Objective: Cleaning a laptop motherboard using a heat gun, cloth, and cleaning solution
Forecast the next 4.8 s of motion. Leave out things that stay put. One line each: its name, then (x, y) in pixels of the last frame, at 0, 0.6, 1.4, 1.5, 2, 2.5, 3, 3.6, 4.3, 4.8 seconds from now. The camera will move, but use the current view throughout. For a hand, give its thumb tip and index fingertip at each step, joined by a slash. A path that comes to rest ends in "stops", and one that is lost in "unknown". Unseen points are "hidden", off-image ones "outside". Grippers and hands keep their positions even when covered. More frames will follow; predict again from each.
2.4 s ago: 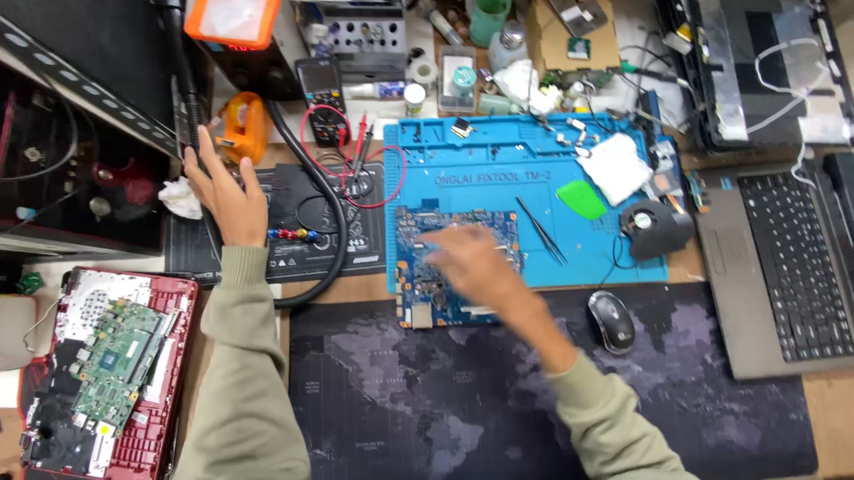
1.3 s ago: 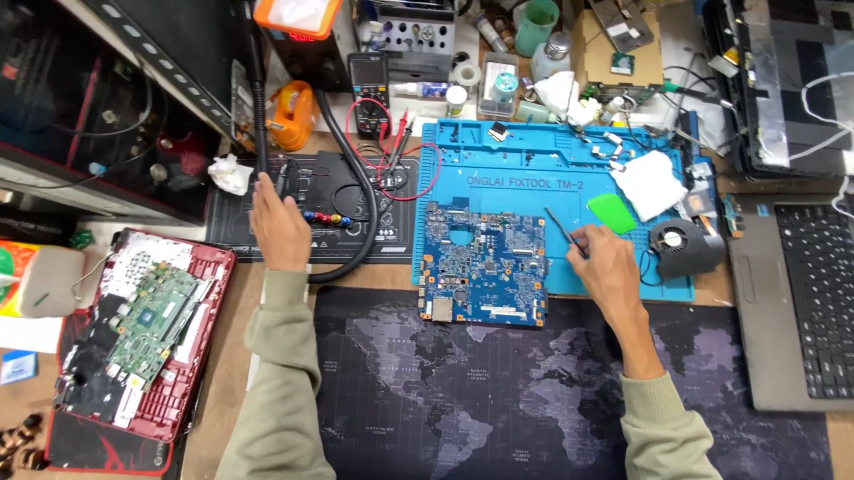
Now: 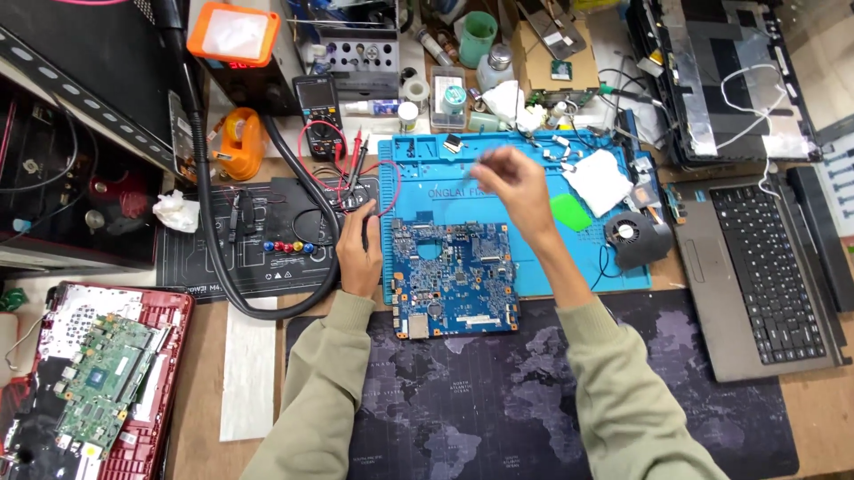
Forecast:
black tweezers: (467, 164) (390, 47) hidden hidden hidden hidden hidden hidden hidden hidden
crumpled white cleaning cloth: (503, 101) (503, 101) (503, 101) (503, 101) (503, 101) (566, 114) (523, 230) (536, 241) (464, 269) (429, 268)
left hand: (373, 219)/(376, 201) (367, 219)/(371, 202) (373, 218)/(376, 201) (377, 219)/(379, 202) (383, 218)/(383, 202) (381, 220)/(385, 204) (385, 223)/(387, 207) (388, 223)/(389, 208) (452, 265)/(442, 226) (408, 244)/(410, 258)
right hand: (471, 170)/(478, 162) (400, 53)/(403, 48) (410, 81)/(410, 70) (431, 88)/(429, 90) (528, 134)/(545, 119) (614, 100)/(609, 97) (516, 208)/(521, 196) (534, 269)/(536, 246) (493, 252)/(475, 242) (486, 269)/(477, 248)

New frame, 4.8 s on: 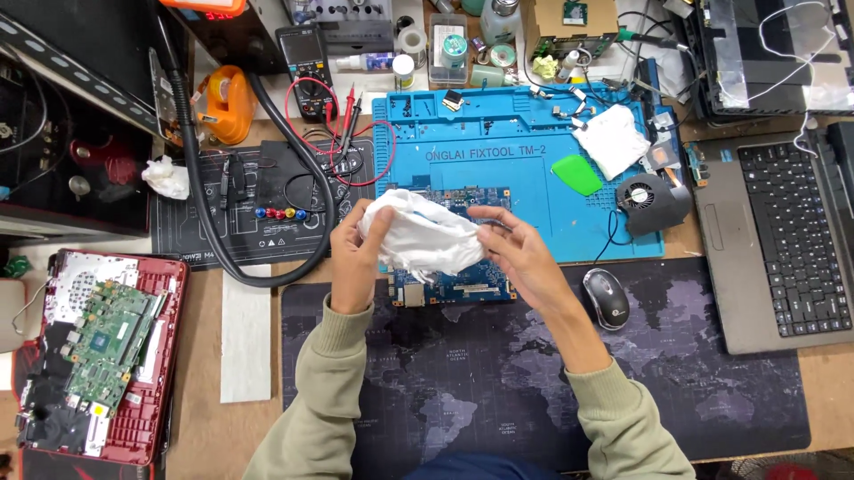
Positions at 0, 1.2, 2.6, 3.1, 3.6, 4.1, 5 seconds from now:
crumpled white cleaning cloth: (422, 235) (465, 194) (462, 200) (464, 199) (464, 201) (471, 202) (472, 206)
left hand: (394, 209)/(397, 224) (395, 199)/(390, 187) stops
right hand: (479, 235)/(472, 213) (441, 222)/(462, 187) (438, 224)/(461, 181) (453, 215)/(464, 187) (450, 225)/(465, 191) (429, 227)/(446, 185) (427, 233)/(447, 187)

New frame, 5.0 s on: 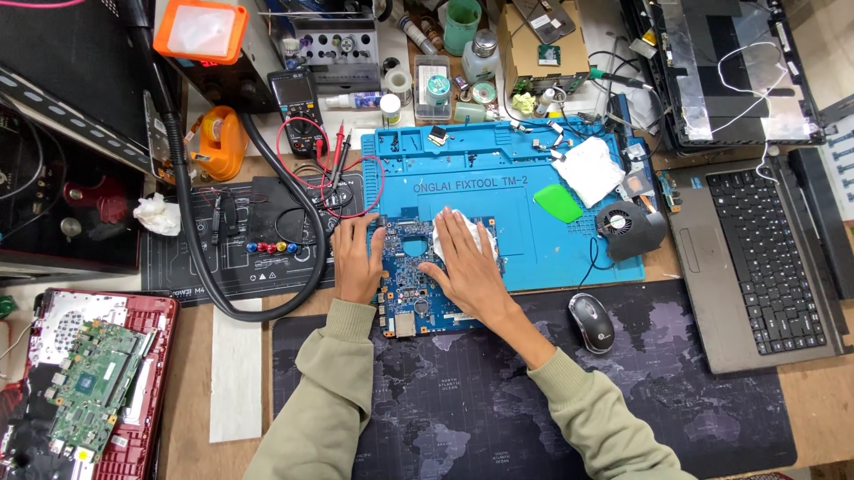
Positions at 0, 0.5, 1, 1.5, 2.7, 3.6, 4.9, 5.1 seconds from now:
right hand: (417, 264)/(435, 218) (417, 263)/(435, 218) (417, 264)/(435, 218) (416, 265)/(435, 218) (416, 264)/(435, 217) (432, 258)/(442, 213) (439, 260)/(446, 226) (438, 264)/(445, 230)

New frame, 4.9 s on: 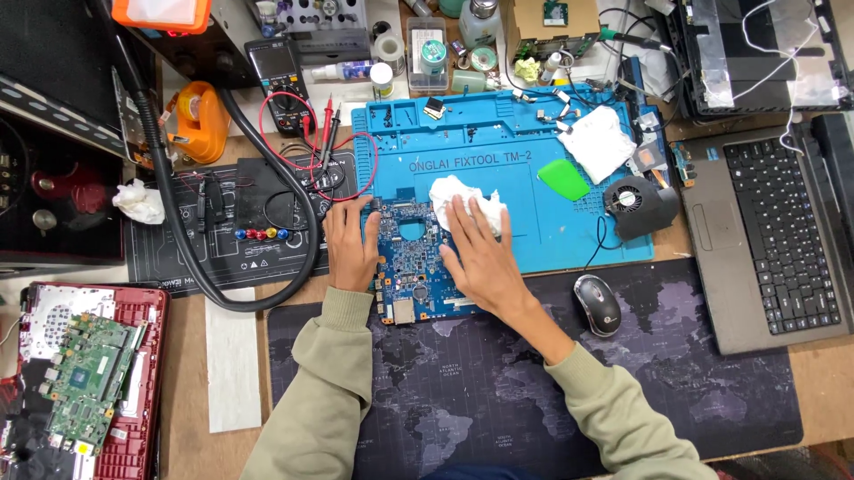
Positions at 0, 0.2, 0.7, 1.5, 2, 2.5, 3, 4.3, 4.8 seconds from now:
crumpled white cleaning cloth: (462, 203) (462, 205) (456, 203) (483, 188) (450, 211) (442, 210) (442, 200) (475, 185) (500, 181)
right hand: (438, 246)/(444, 208) (437, 250)/(443, 213) (427, 249)/(430, 210) (500, 204)/(485, 184) (441, 260)/(427, 226) (430, 257)/(414, 219) (433, 247)/(415, 213) (480, 205)/(477, 192) (507, 189)/(503, 182)

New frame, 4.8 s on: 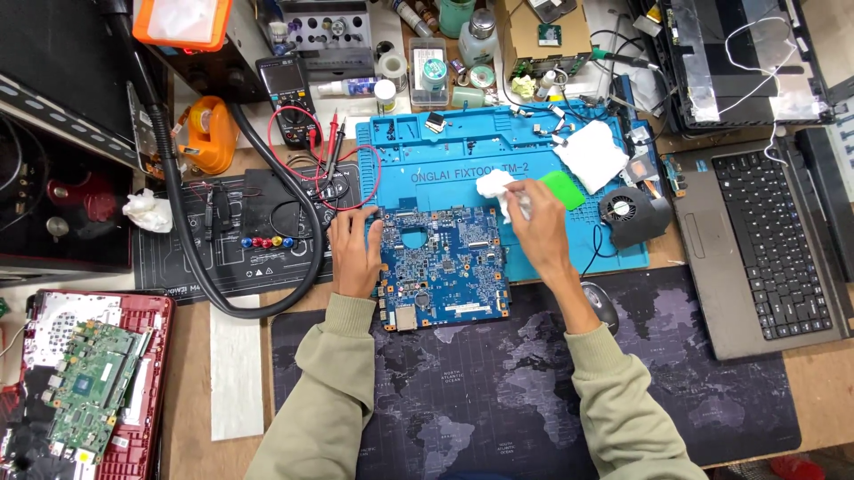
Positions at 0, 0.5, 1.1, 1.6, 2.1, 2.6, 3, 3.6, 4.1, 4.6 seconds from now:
crumpled white cleaning cloth: (499, 191) (428, 217) (455, 214) (474, 238) (461, 217) (441, 228) (440, 225) (447, 215) (438, 224) (450, 213)
right hand: (506, 198)/(502, 192) (442, 233)/(435, 227) (473, 226)/(466, 221) (469, 234)/(480, 234) (463, 220)/(461, 215) (444, 233)/(441, 232) (446, 230)/(441, 225) (455, 219)/(452, 216) (447, 227)/(441, 226) (458, 214)/(452, 212)

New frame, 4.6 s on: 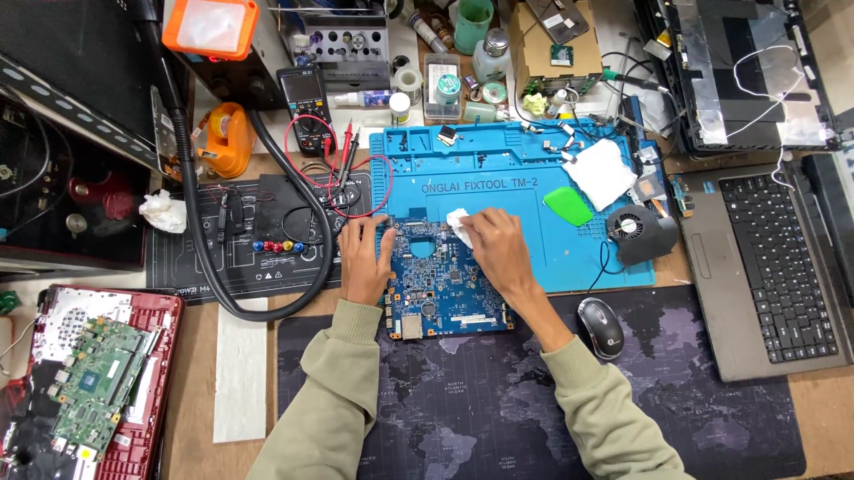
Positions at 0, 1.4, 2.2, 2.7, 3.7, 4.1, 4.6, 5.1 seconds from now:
crumpled white cleaning cloth: (459, 224) (455, 223) (454, 228) (447, 229) (527, 197) (539, 196) stops
right hand: (467, 226)/(462, 223) (463, 222)/(459, 221) (460, 232)/(456, 229) (456, 231)/(452, 228) (507, 193)/(512, 176) (388, 156)/(383, 143) (270, 109)/(276, 40) (253, 65)/(293, 19)

